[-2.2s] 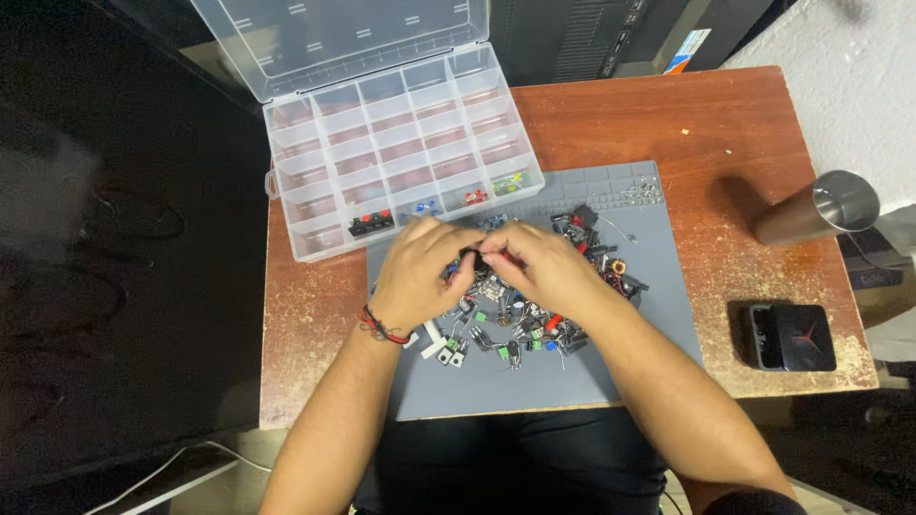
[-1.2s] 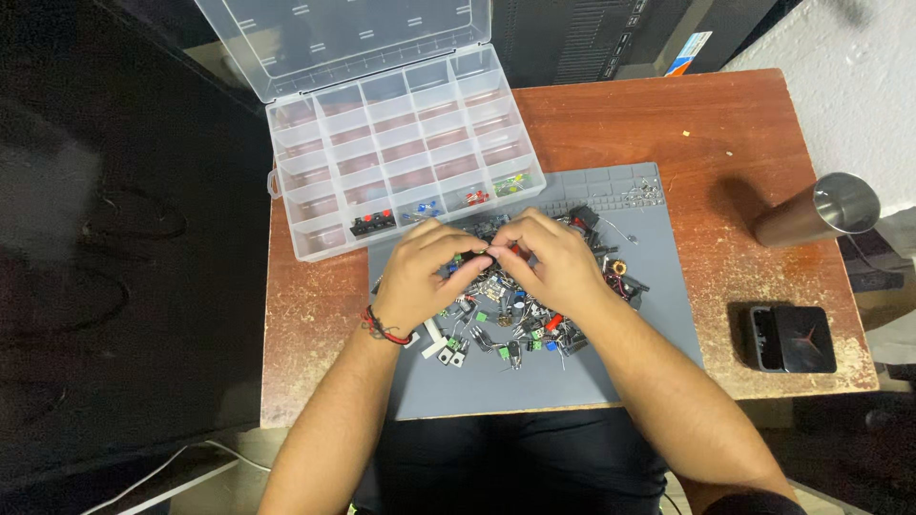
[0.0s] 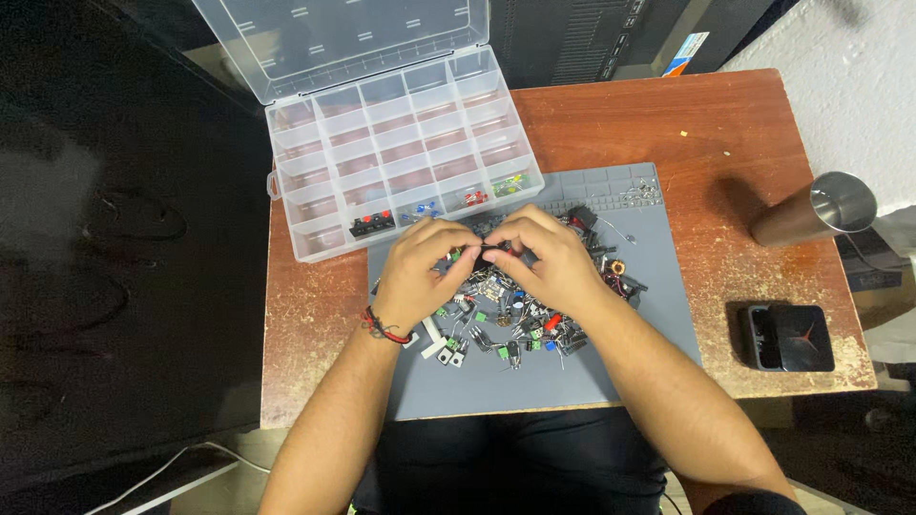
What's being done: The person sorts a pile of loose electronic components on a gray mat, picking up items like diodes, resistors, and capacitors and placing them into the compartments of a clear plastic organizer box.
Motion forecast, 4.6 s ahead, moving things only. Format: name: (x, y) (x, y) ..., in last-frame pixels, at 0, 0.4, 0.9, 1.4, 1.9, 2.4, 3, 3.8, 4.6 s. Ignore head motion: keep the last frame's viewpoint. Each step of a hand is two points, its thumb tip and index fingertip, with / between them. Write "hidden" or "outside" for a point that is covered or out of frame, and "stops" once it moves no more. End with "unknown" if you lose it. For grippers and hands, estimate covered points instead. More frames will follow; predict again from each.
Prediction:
left hand: (477, 246)/(481, 244) (477, 244)/(483, 243) (477, 244)/(482, 240) (487, 252)/(495, 247) (484, 250)/(487, 248) (474, 241)/(484, 240) (480, 249)/(489, 246) (462, 232)/(476, 220) (459, 234)/(475, 225)
right hand: (490, 250)/(491, 243) (495, 244)/(492, 237) (495, 243)/(494, 236) (494, 246)/(494, 242) (493, 243)/(495, 244) (490, 242)/(490, 241) (490, 247)/(486, 246) (549, 174)/(542, 158) (629, 166)/(624, 149)

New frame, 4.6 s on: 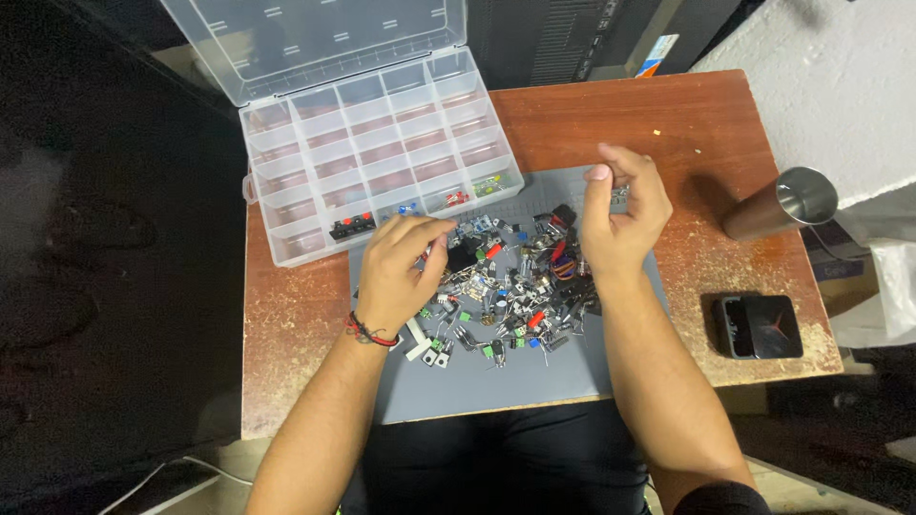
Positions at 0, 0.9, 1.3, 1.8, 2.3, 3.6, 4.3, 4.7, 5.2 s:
left hand: (441, 234)/(457, 225) (446, 237)/(459, 229) (445, 236)/(458, 229) (444, 236)/(457, 232) (444, 237)/(458, 236) (462, 249)/(469, 245) stops
right hand: (606, 164)/(600, 147) (556, 282)/(558, 273) (553, 282)/(548, 274) (539, 281)/(536, 281) (520, 266)/(517, 262) (476, 249)/(473, 244) stops

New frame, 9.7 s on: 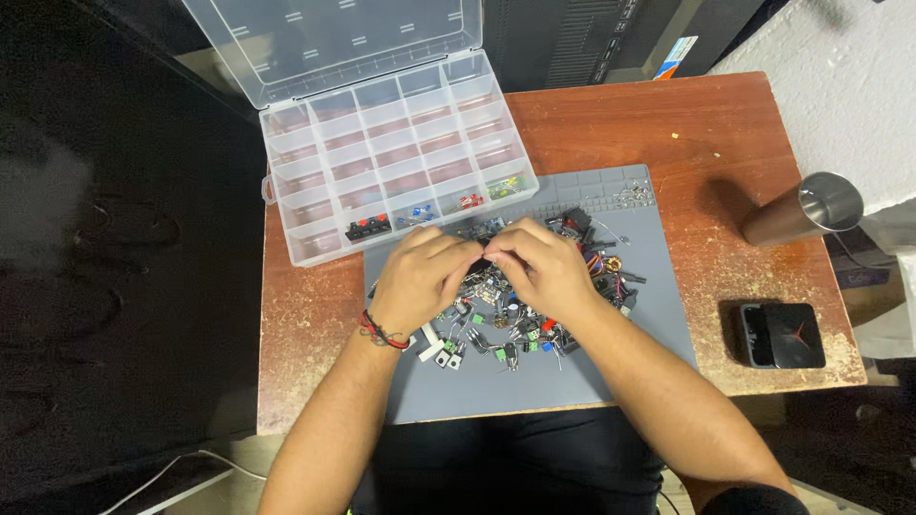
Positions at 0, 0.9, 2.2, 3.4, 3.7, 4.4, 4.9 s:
small metal screw: (484, 253) (496, 219) hidden hidden hidden hidden hidden
left hand: (473, 253)/(486, 252) (451, 231)/(450, 211) (424, 236)/(451, 239) (487, 289)/(484, 275) (488, 291)/(482, 287) (460, 266)/(471, 265) (483, 277)/(486, 262)
right hand: (495, 250)/(489, 253) (500, 225)/(500, 224) (517, 271)/(511, 284) (506, 289)/(508, 270) (517, 276)/(510, 268) (504, 280)/(510, 277) (505, 268)/(513, 271)

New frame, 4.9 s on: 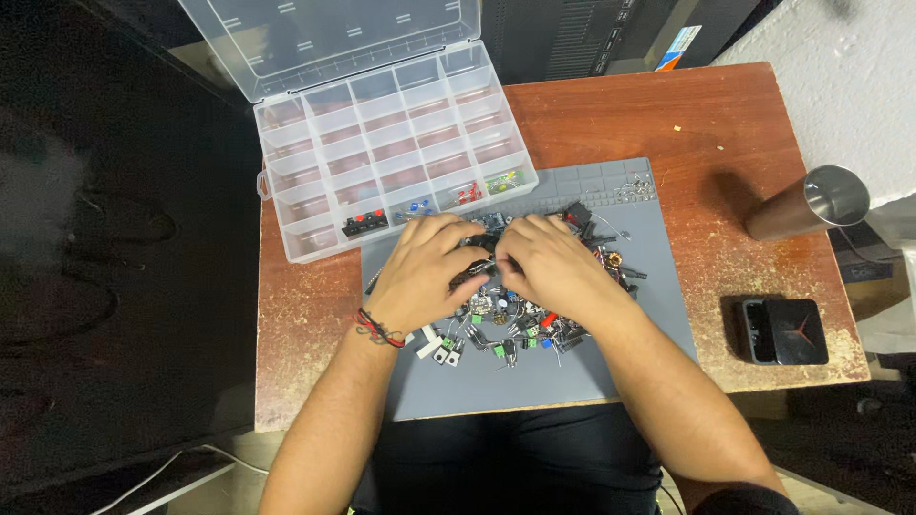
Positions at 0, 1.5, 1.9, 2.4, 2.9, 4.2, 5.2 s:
small LED with wire legs: (495, 267) (504, 257) (491, 253) (503, 225) (518, 172) hidden hidden
left hand: (481, 273)/(484, 257) (484, 257)/(482, 244) (480, 253)/(487, 247) (472, 240)/(476, 226) (452, 232)/(462, 222) (454, 273)/(449, 278) (454, 274)/(458, 277)
right hand: (503, 264)/(512, 266) (508, 252)/(514, 248) (499, 256)/(502, 255) (508, 228)/(510, 226) (527, 183)/(526, 184) (485, 286)/(486, 281) (491, 287)/(495, 283)

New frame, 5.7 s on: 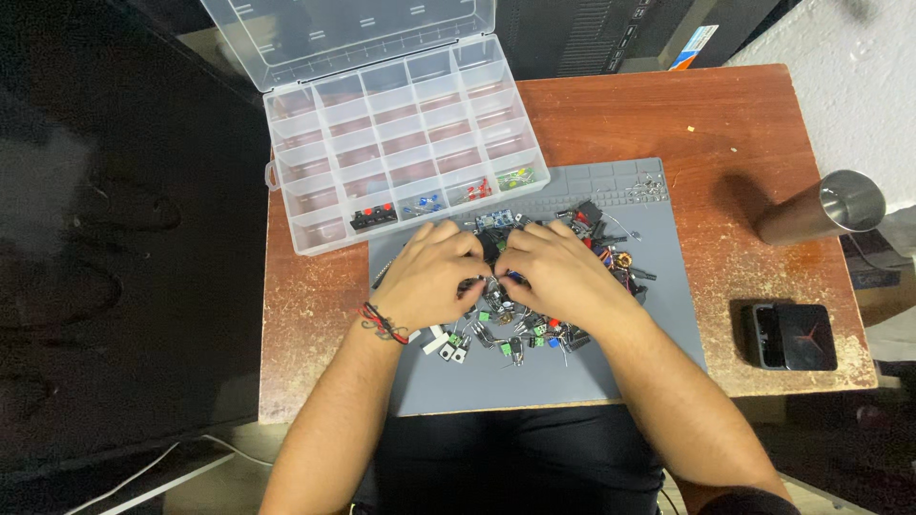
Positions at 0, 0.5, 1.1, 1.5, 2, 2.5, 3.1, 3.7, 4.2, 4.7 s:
small component with thin wire leads: hidden (493, 273) (496, 259) stops
left hand: (481, 284)/(479, 281) (481, 281)/(477, 280) (489, 266)/(485, 259) (487, 255)/(485, 254) stops
right hand: (504, 280)/(507, 276) (504, 283)/(512, 280) (506, 258)/(504, 256) (503, 263)/(503, 255) (504, 255)/(506, 249) stops

